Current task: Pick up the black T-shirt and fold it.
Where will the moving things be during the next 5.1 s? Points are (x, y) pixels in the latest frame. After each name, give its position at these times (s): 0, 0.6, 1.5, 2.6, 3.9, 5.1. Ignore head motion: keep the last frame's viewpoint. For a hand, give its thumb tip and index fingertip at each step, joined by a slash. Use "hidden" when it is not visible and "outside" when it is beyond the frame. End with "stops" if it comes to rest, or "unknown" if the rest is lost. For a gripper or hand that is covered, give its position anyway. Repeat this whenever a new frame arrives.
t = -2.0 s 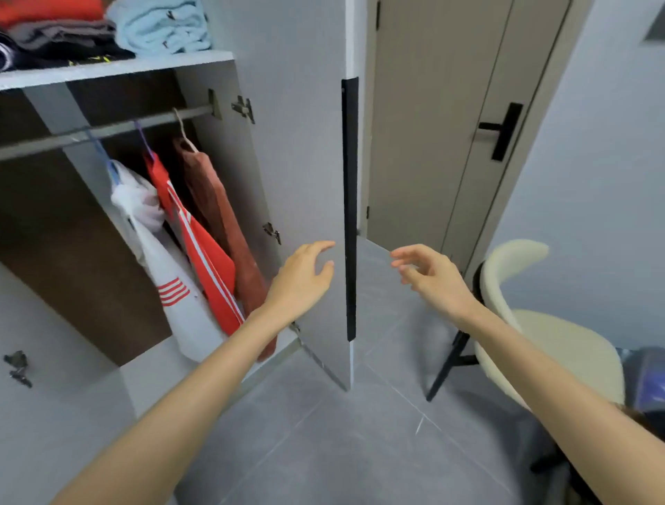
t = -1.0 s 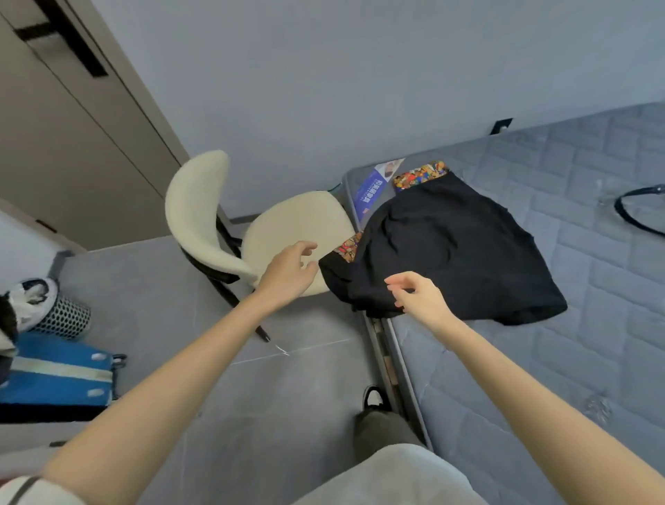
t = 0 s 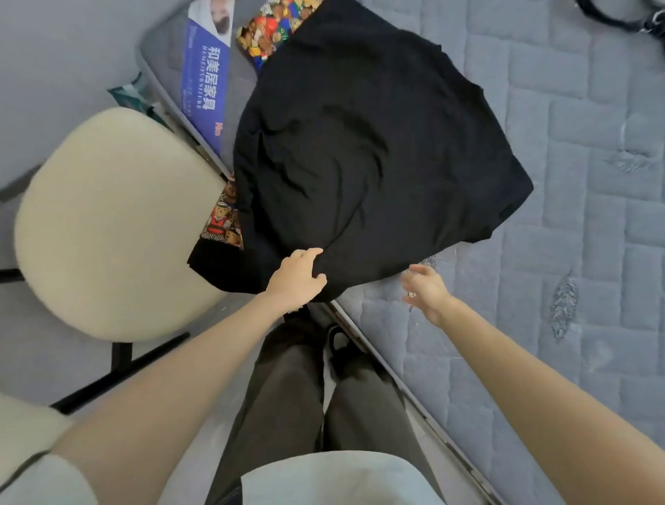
black long-sleeved shirt with teddy bear print: (364, 156) (364, 156) (362, 170) (369, 198) (377, 181) (326, 171)
left hand: (324, 272)/(320, 247) (333, 299)/(319, 269) (332, 305)/(334, 291) (425, 347)/(422, 317) (477, 271)/(483, 238) (447, 209)/(422, 204)
right hand: (402, 279)/(403, 271) (402, 262)/(400, 262) (387, 277)/(389, 260) (497, 324)/(489, 312) (533, 249)/(534, 253) (455, 185)/(451, 178)

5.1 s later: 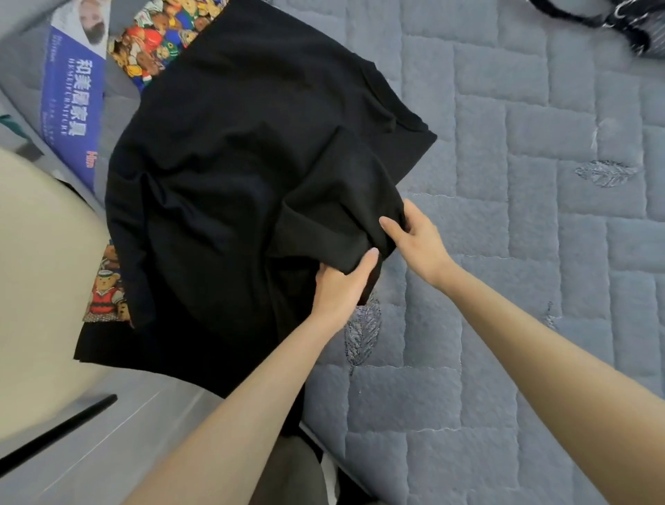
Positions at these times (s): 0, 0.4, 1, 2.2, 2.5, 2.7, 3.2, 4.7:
black long-sleeved shirt with teddy bear print: (244, 203) (292, 241) (460, 379) (449, 348) (488, 376) (594, 475) outside (258, 202)
left hand: (373, 249)/(349, 242) (439, 308)/(420, 308) (638, 504)/(619, 485) outside outside outside outside (182, 13)/(190, 4)
right hand: (382, 217)/(379, 209) (497, 277)/(507, 300) (632, 448)/(622, 445) (638, 504)/(637, 499) outside outside outside outside

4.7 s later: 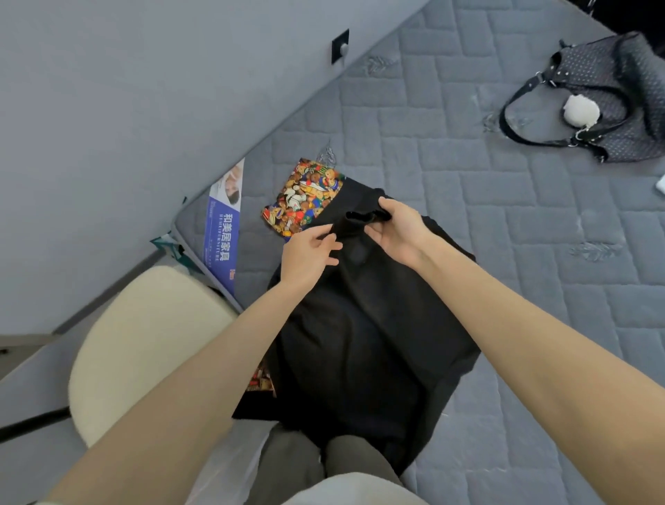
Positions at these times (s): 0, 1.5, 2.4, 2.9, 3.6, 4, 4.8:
black long-sleeved shirt with teddy bear print: (369, 318) (358, 285) (363, 285) (360, 284) (370, 299) (370, 307) (395, 321)
left hand: (333, 236)/(330, 223) (284, 175)/(300, 186) (292, 192)/(315, 218) (304, 191)/(311, 187) (320, 279)/(333, 273) (317, 256)/(325, 250) (416, 336)/(434, 313)
right hand: (375, 201)/(367, 198) (347, 227)/(348, 218) (351, 229)/(337, 211) (348, 239)/(339, 229) (384, 229)/(382, 233) (369, 281)/(386, 283) (482, 356)/(489, 360)

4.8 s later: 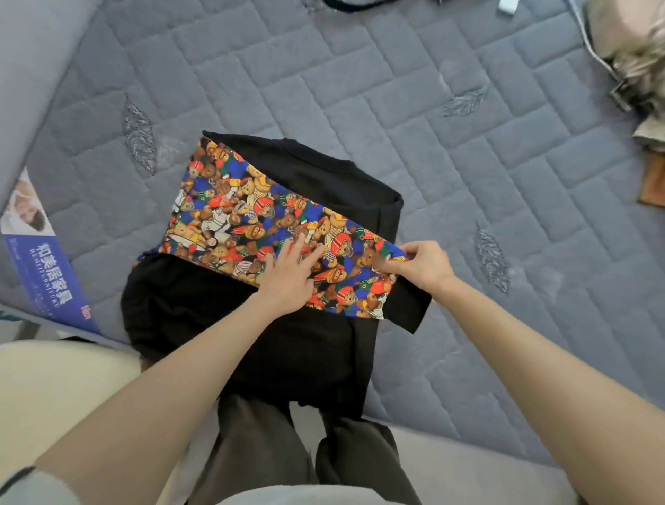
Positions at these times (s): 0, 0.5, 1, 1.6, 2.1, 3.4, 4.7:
black long-sleeved shirt with teddy bear print: (281, 271) (276, 269) (275, 265) (273, 257) (269, 263) (262, 334) (341, 261)
left hand: (311, 275)/(320, 241) (295, 279)/(297, 247) (283, 264)/(294, 240) (264, 183)/(269, 141) (236, 172)/(252, 153) (190, 362)/(202, 334) (263, 195)/(288, 167)
right hand: (377, 263)/(387, 262) (373, 240)/(392, 234) (325, 270)/(311, 259) (323, 224)/(354, 170) (338, 222)/(359, 185) (289, 393)/(306, 383) (437, 251)/(440, 231)

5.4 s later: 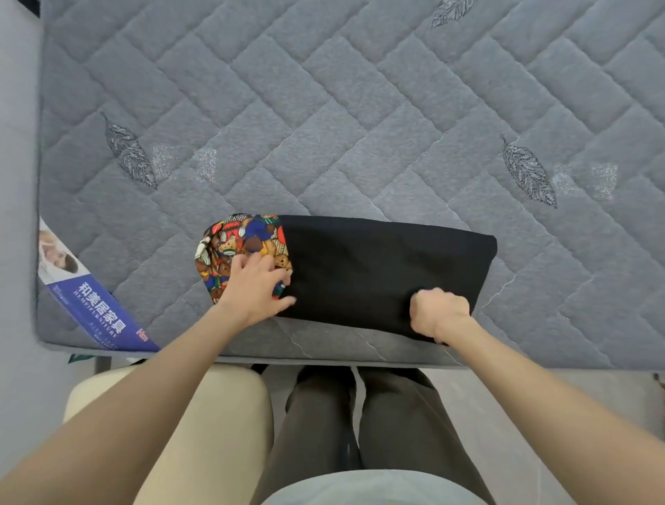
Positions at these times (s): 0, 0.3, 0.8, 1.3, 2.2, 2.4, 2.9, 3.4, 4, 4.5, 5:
black long-sleeved shirt with teddy bear print: (353, 274) (345, 271) (345, 271) (333, 263) (315, 244) (315, 264) (320, 271) (325, 276) (325, 273) (323, 271) (317, 282)
left hand: (293, 292)/(288, 275) (319, 270)/(309, 225) (220, 272)/(188, 254) (204, 225)/(207, 217) (203, 250)/(202, 251) (188, 266)/(188, 261) (212, 240)/(215, 249) (191, 284)/(185, 279) (182, 215)/(193, 225) (263, 264)/(250, 236) (289, 294)/(244, 311)
right hand: (420, 311)/(417, 309) (364, 292)/(370, 255) (328, 311)/(316, 265) (278, 241)/(267, 195) (285, 189)/(280, 150) (254, 241)/(248, 193) (280, 266)/(261, 258) (300, 270)/(294, 250) (277, 272)/(264, 218) (292, 264)/(277, 233) (314, 246)/(320, 215)

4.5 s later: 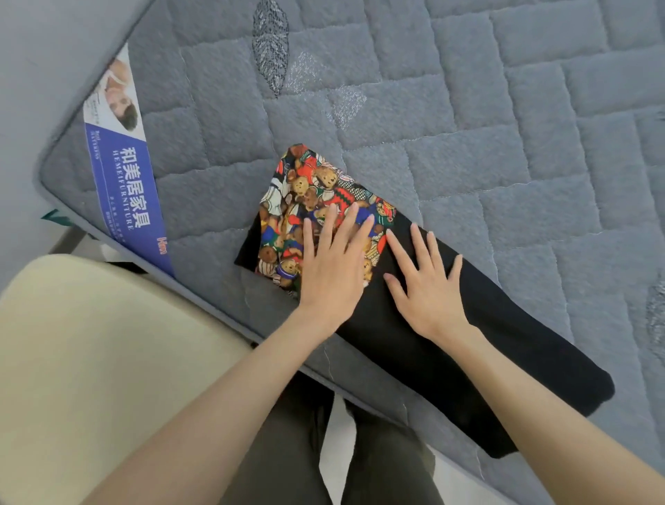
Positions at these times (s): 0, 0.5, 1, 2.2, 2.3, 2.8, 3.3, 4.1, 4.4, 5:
black long-sleeved shirt with teddy bear print: (421, 302) (406, 309) (434, 330) (560, 398) (551, 387) (517, 395) (470, 366) (470, 366) (461, 406) outside
left hand: (357, 252)/(364, 213) (364, 303)/(302, 290) (373, 314)/(352, 314) (595, 372)/(465, 302) (560, 332)/(476, 298) (538, 373)/(531, 345) (443, 342)/(433, 305) (453, 342)/(385, 334) (420, 380)/(386, 371) outside
right hand: (386, 271)/(393, 229) (421, 267)/(440, 236) (445, 260)/(446, 272) (583, 365)/(566, 352) (573, 344)/(552, 346) (531, 353)/(525, 304) (486, 326)/(486, 295) (502, 340)/(520, 309) (487, 386)/(497, 332) outside

